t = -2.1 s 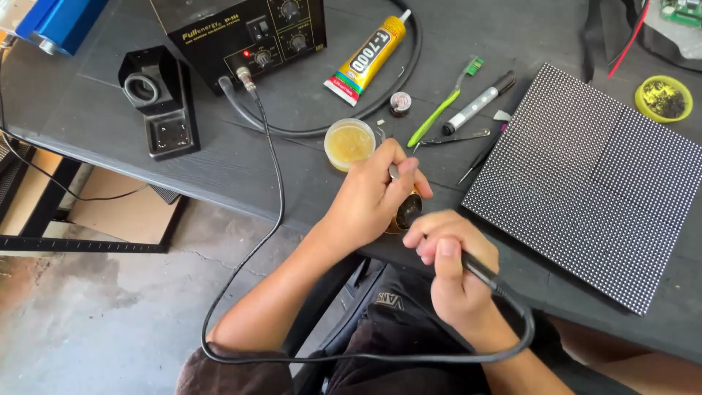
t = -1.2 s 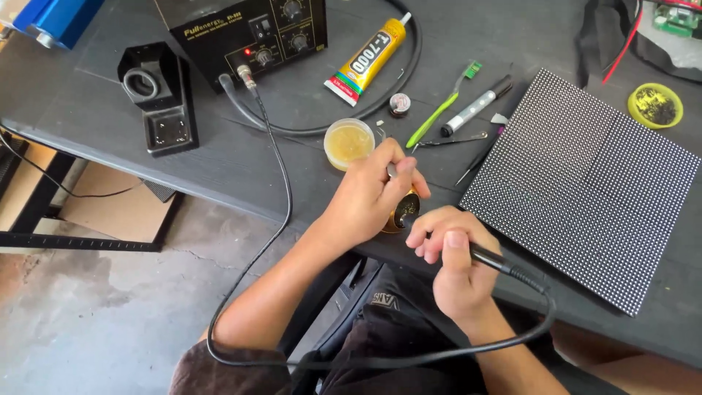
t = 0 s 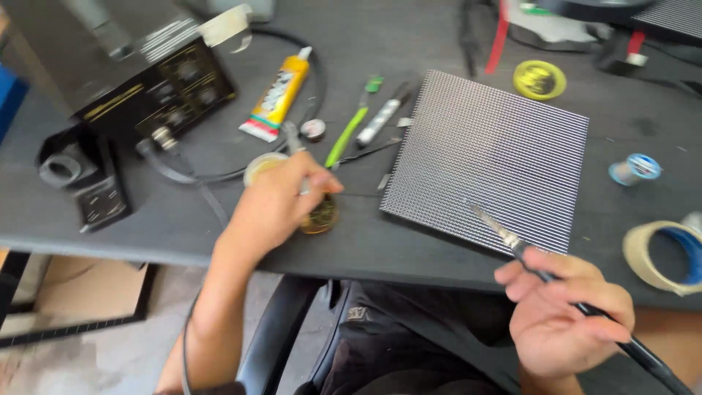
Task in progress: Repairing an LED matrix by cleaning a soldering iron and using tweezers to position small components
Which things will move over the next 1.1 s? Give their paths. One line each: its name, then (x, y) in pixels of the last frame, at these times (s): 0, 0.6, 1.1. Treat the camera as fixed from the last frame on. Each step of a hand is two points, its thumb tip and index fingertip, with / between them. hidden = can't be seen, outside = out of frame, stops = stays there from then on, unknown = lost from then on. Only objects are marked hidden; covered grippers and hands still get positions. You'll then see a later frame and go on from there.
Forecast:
black-handled soldering iron: (543, 270) (694, 261) (602, 240)
silver metal tweezers: (304, 184) (551, 166) (508, 174)
left hand: (324, 180)/(328, 186) (579, 172)/(586, 171) (521, 183)/(528, 173)
right hand: (619, 334)/(559, 289) outside (657, 282)/(618, 275)

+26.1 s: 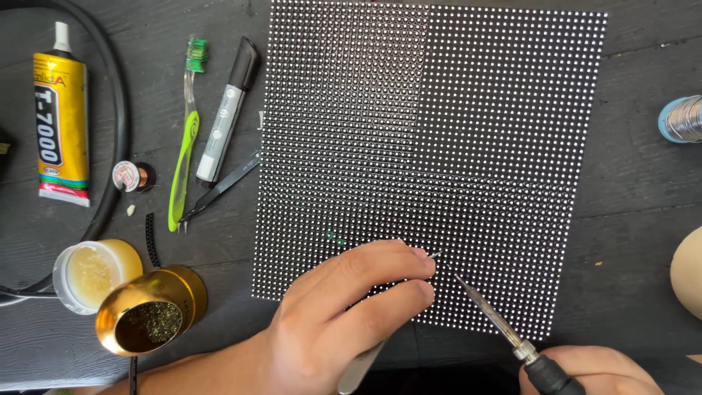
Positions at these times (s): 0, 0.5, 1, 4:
silver metal tweezers: (378, 342) outside outside hidden
left hand: (403, 312)/(425, 294) (204, 353)/(181, 351) outside outside

